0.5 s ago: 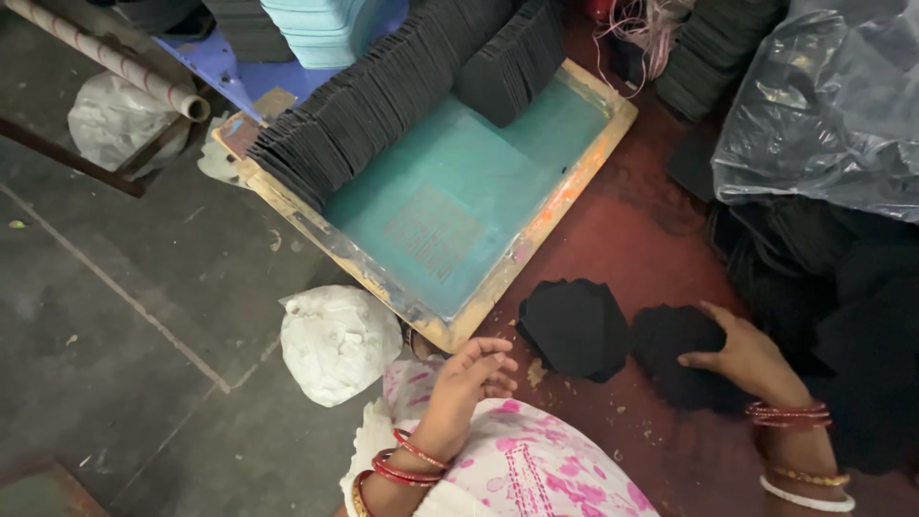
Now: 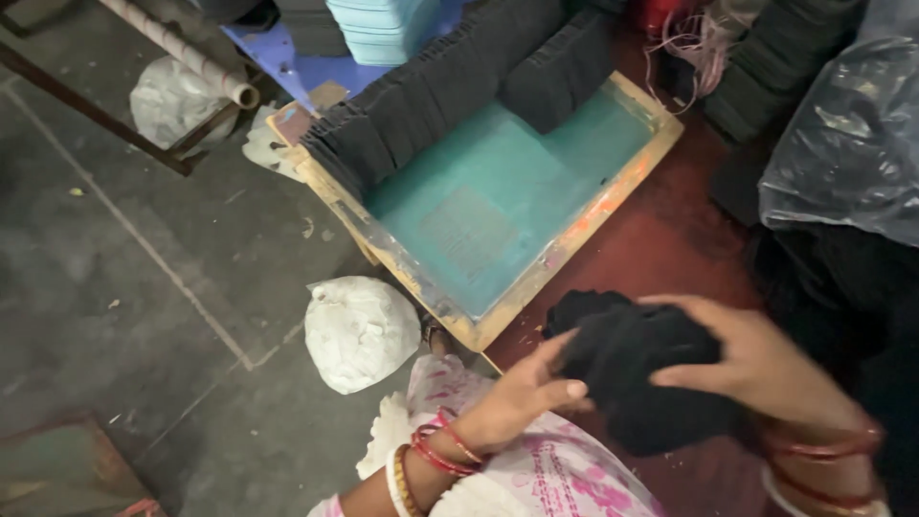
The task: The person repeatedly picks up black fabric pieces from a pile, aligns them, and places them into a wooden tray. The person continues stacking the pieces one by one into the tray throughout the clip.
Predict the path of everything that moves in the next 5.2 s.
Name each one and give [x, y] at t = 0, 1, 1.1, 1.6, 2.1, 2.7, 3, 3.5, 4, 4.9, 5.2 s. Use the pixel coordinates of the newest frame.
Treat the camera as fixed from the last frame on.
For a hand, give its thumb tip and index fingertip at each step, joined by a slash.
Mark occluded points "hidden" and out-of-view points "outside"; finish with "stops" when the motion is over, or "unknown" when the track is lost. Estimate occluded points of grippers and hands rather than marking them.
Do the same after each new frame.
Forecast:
thick stack of black fabric pieces: [577, 316] [577, 316] [577, 316] [577, 316] [577, 316] [577, 316] [577, 316] [577, 316] [577, 316] [607, 341] [594, 342]
small bunch of black fabric pieces: [653, 373] [496, 298] [500, 298] [528, 323] [508, 316] [548, 345] [524, 340] [538, 321] [536, 313] hidden hidden
black fabric piece: hidden hidden hidden [547, 305] [633, 332] hidden hidden hidden hidden hidden hidden
left hand: [570, 380]/[579, 349] [484, 323]/[504, 298] [488, 325]/[509, 301] [534, 372]/[521, 316] [499, 340]/[500, 307] [526, 351]/[538, 323] [501, 346]/[520, 319] [524, 371]/[539, 321] [503, 338]/[517, 338] [565, 344]/[531, 320] [576, 347]/[536, 309]
right hand: [662, 374]/[648, 307] [654, 330]/[660, 297] [620, 350]/[620, 313] [532, 352]/[559, 312] [669, 328]/[666, 319] [612, 338]/[631, 317] [643, 340]/[652, 314] [555, 385]/[556, 339] [711, 309]/[719, 304] [624, 347]/[650, 307] [602, 345]/[625, 302]

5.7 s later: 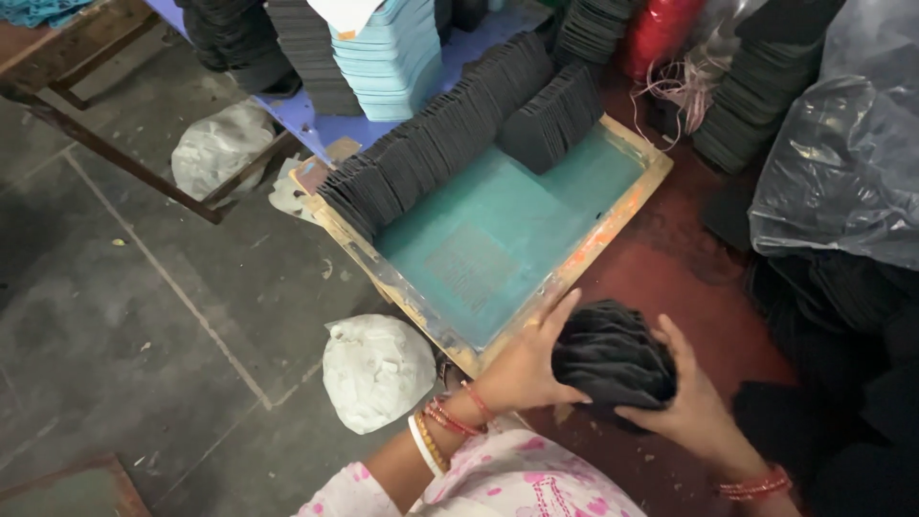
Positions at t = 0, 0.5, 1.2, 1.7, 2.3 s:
thick stack of black fabric pieces: [613, 359] [623, 357] [632, 344] [606, 352] [613, 366]
left hand: [587, 395]/[563, 287] [600, 397]/[593, 302] [613, 396]/[612, 303] [615, 398]/[615, 301] [594, 397]/[602, 308]
right hand: [620, 413]/[662, 317] [619, 394]/[649, 310] [641, 360]/[654, 300] [603, 381]/[635, 309] [620, 408]/[656, 322]

